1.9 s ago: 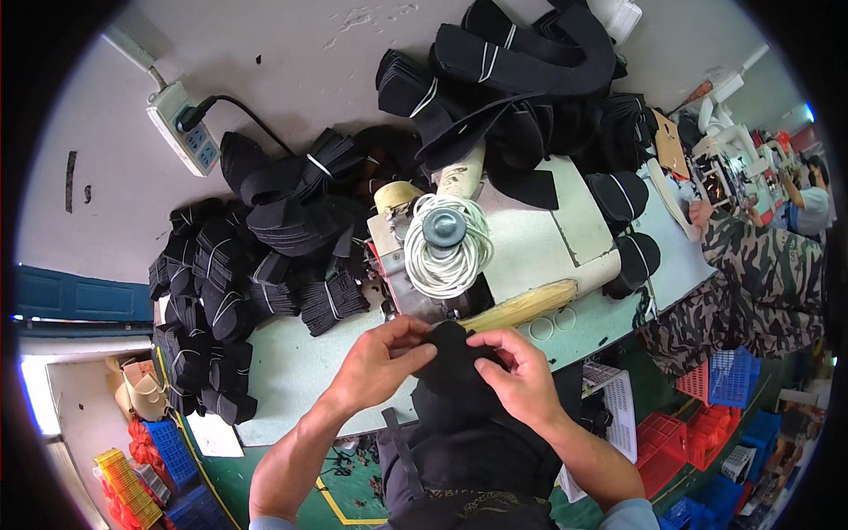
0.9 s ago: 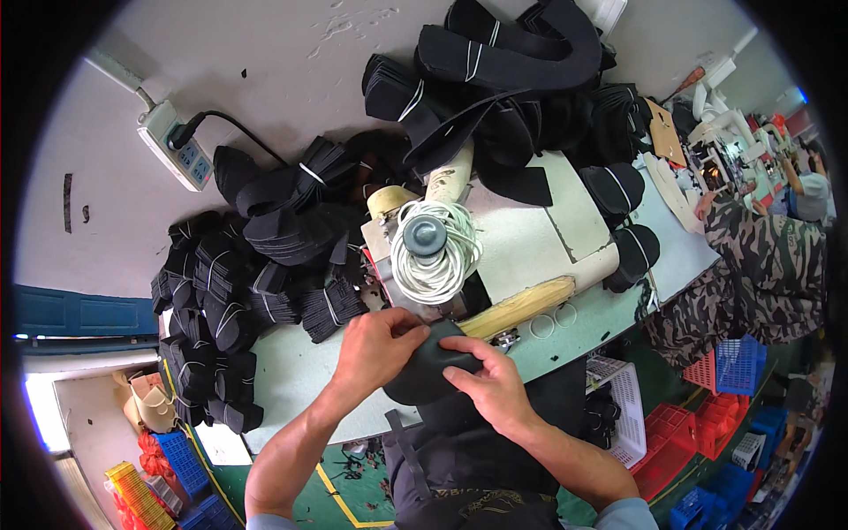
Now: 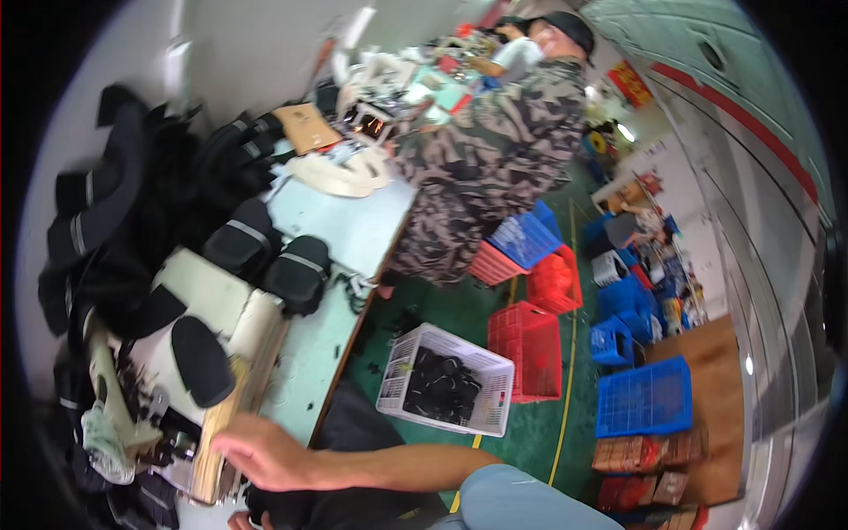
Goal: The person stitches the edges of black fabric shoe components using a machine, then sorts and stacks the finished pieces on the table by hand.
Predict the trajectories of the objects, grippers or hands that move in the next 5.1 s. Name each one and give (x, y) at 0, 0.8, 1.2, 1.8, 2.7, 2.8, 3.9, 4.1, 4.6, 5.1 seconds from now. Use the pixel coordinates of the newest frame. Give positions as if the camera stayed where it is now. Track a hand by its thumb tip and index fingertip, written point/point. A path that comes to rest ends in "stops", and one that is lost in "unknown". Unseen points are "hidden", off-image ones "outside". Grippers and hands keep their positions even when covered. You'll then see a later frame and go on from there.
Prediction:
black oval fabric piece: hidden (211, 489) (213, 456) (224, 460) (199, 340) (199, 340) (199, 340) (199, 340) (199, 340) hidden
black oval fabric piece: hidden (244, 518) (244, 518) (244, 518) (274, 493) (276, 493) (221, 485) (217, 489) (226, 496) (179, 380)
left hand: (265, 516)/(243, 508) (197, 465)/(193, 464) (203, 467)/(196, 460) (194, 455)/(196, 455) (287, 511)/(268, 506) (290, 510)/(270, 506) (208, 478)/(202, 468) (195, 470)/(189, 463) (206, 475)/(205, 470) (243, 498)/(236, 496)
right hand: (232, 455)/(220, 447) (227, 458)/(215, 451) (232, 438)/(212, 433) (227, 438)/(214, 428) (255, 392)/(228, 388) (257, 410)/(232, 409) (238, 468)/(217, 460) (230, 466)/(216, 458) (240, 487)/(220, 468) (221, 385)/(193, 364)

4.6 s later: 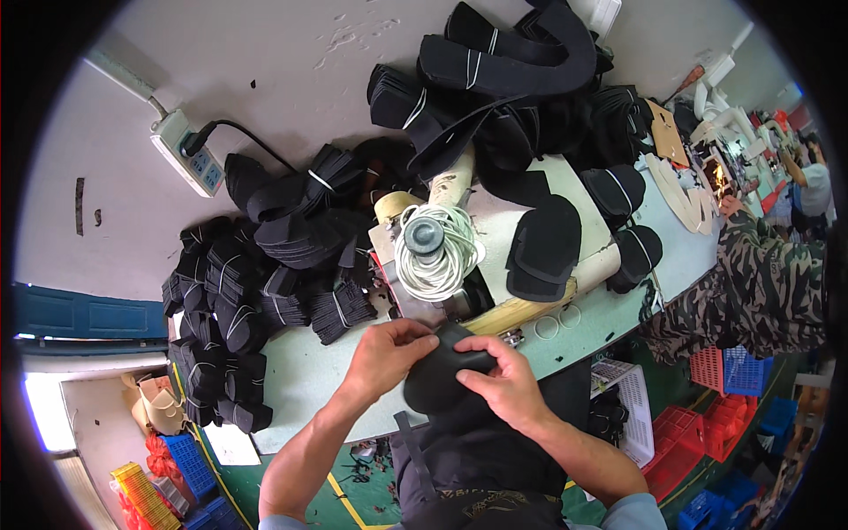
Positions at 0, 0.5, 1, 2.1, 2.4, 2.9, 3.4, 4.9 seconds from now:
black oval fabric piece: (444, 371) (539, 263) (544, 242) (544, 242) (544, 242) (544, 242) hidden hidden
black oval fabric piece: hidden (466, 399) (458, 391) (454, 359) (474, 361) (502, 310) (542, 243) (542, 243)
black oval fabric piece: hidden hidden hidden (463, 407) (463, 407) (463, 407) (464, 398) (479, 347)
left hand: (433, 340)/(427, 334) (439, 380)/(430, 372) (438, 392)/(439, 381) (430, 319)/(424, 312) (439, 343)/(435, 337) (445, 340)/(438, 335) (438, 412)/(430, 403) (440, 318)/(435, 314)
right hand: (461, 373)/(456, 346) (562, 294)/(564, 262) (475, 384)/(461, 379) (473, 342)/(465, 326) (486, 362)/(481, 335) (519, 314)/(537, 268) (510, 360)/(495, 353) (496, 341)/(488, 319)

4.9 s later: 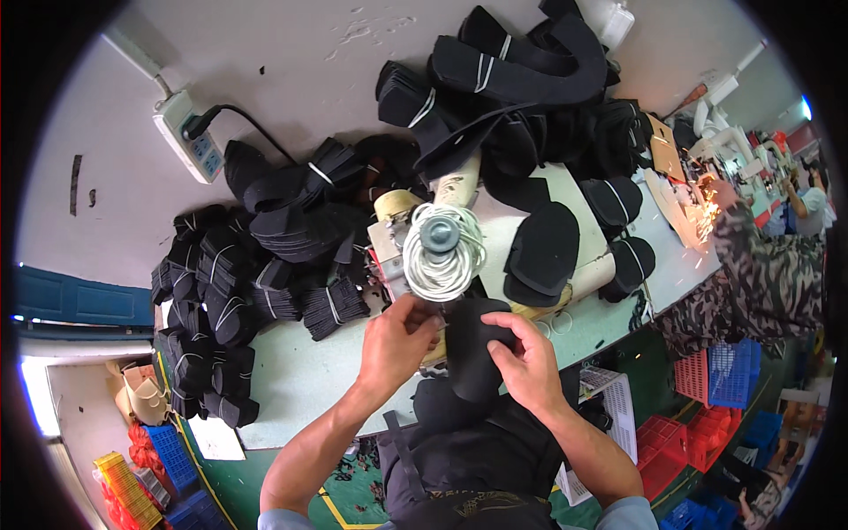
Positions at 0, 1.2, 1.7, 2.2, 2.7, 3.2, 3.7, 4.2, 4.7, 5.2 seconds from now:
black oval fabric piece: (477, 348) (546, 249) (546, 249) (546, 249) (546, 249) (546, 249) hidden hidden hidden hidden
black oval fabric piece: (448, 407) (452, 400) (437, 357) (448, 364) (464, 367) (506, 311) (547, 249) stops
black oval fabric piece: hidden hidden (456, 407) (456, 407) (456, 407) (456, 407) (455, 400) (445, 358) (466, 367) (475, 354)
left hand: (438, 317)/(433, 314) (424, 408)/(419, 390) (424, 314)/(415, 311) (425, 344)/(424, 328) (436, 342)/(432, 338) (434, 342)/(425, 336) (429, 403)/(420, 390) (427, 322)/(421, 315) (437, 350)/(432, 333) (436, 331)/(432, 327)
right hand: (493, 344)/(486, 322) (491, 375)/(476, 369) (462, 339)/(456, 327) (464, 372)/(453, 350) (476, 369)/(473, 339) (534, 312)/(553, 269) (497, 369)/(482, 364) (465, 347)/(457, 333) (480, 369)/(468, 346) (488, 355)/(485, 326)

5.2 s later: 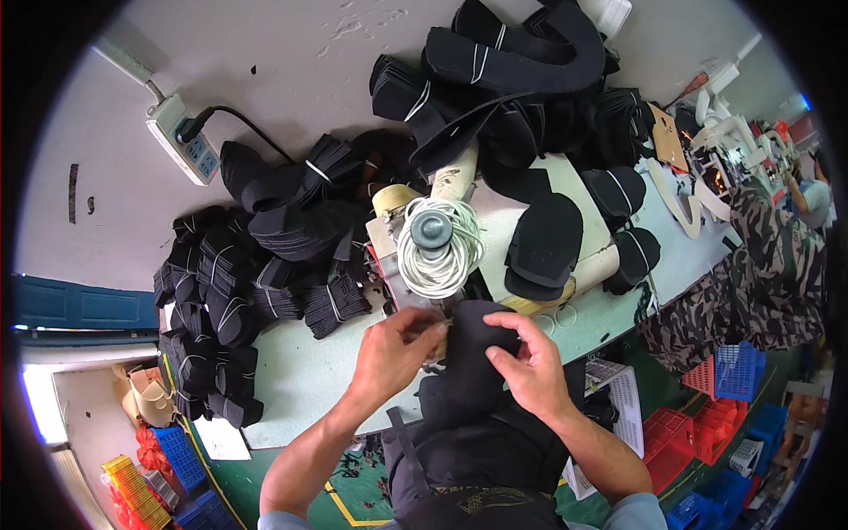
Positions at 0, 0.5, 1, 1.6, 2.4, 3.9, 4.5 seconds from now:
black oval fabric piece: (477, 352) (470, 339) (545, 243) (545, 243) (545, 243) hidden hidden
black oval fabric piece: (460, 404) (460, 404) (475, 389) (453, 359) (455, 358) (549, 244) (549, 244)
black oval fabric piece: hidden hidden hidden (458, 402) (458, 402) (460, 396) (456, 347)
left hand: (438, 329)/(434, 324) (441, 322)/(434, 319) (456, 404)/(447, 392) (436, 332)/(433, 322) (433, 339)/(431, 330) (432, 400)/(426, 382) (435, 309)/(428, 304)
right hand: (491, 352)/(488, 322) (497, 326)/(504, 292) (565, 335)/(548, 322) (480, 349)/(471, 333) (475, 364)/(464, 341) (508, 362)/(491, 354) (483, 324)/(475, 311)

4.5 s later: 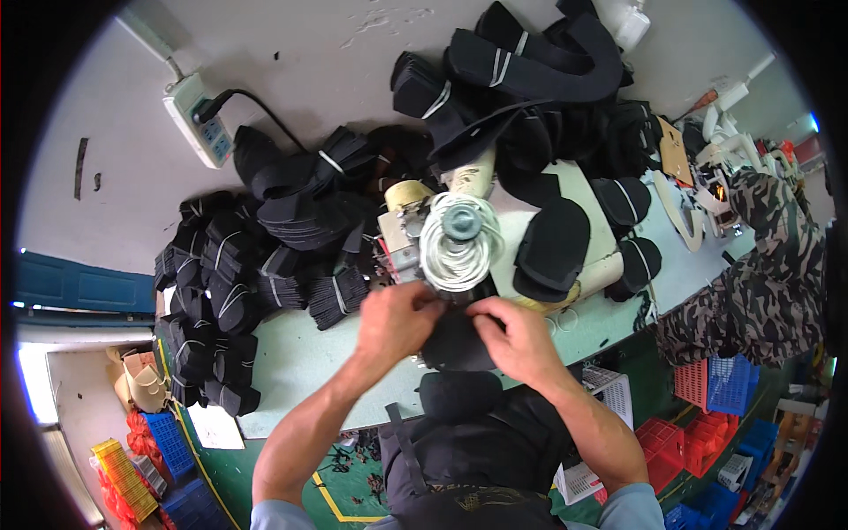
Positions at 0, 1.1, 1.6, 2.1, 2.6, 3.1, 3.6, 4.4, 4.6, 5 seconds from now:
black oval fabric piece: (457, 342) (437, 361) (559, 253) (553, 242) (553, 242) (553, 242) (553, 242) (553, 242) hidden hidden
black oval fabric piece: (460, 395) (460, 395) (472, 390) (466, 372) (459, 351) (491, 337) (461, 343) (496, 310) (564, 241) (556, 241)
left hand: (438, 304)/(431, 299) (431, 328)/(423, 320) (440, 384)/(432, 373) (419, 389)/(418, 380) (429, 320)/(423, 310) (440, 324)/(434, 311) (434, 309)/(430, 298) (439, 320)/(428, 317) (433, 390)/(427, 375) (418, 384)/(413, 379)
right hand: (484, 319)/(477, 307) (457, 365)/(452, 337) (581, 288)/(585, 259) (451, 368)/(442, 369) (480, 344)/(469, 328) (510, 337)/(497, 319) (485, 332)/(476, 315) (509, 321)/(518, 284) (562, 294)/(565, 264) (450, 370)/(439, 370)

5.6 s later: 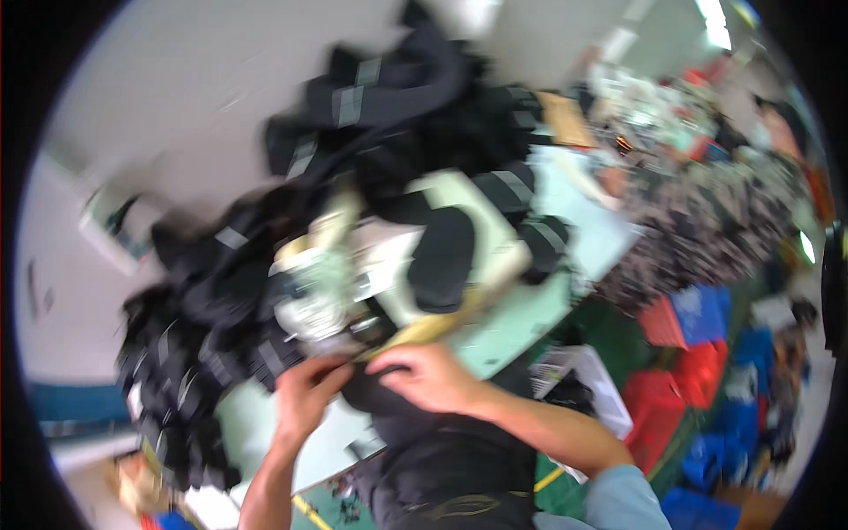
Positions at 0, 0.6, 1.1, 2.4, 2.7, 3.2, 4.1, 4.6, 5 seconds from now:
black oval fabric piece: (382, 387) (384, 359) (371, 396) (371, 337) (436, 259) stops
black oval fabric piece: hidden (402, 424) (402, 424) (402, 424) (402, 424) (391, 413) (369, 389) (392, 395) (389, 371)
left hand: (340, 372)/(338, 366) (350, 354)/(342, 348) (342, 379)/(343, 370) (324, 372)/(321, 373) (386, 428)/(364, 408) (376, 430)/(358, 418) (342, 358)/(337, 355) (356, 380)/(353, 371) (351, 357)/(345, 350)
right hand: (382, 380)/(369, 368) (399, 350)/(390, 342) (391, 394)/(378, 375) (395, 341)/(398, 296) (439, 317)/(430, 289) (389, 399)/(377, 394) (385, 370)/(375, 360) (405, 391)/(386, 373) (400, 363)/(388, 345)

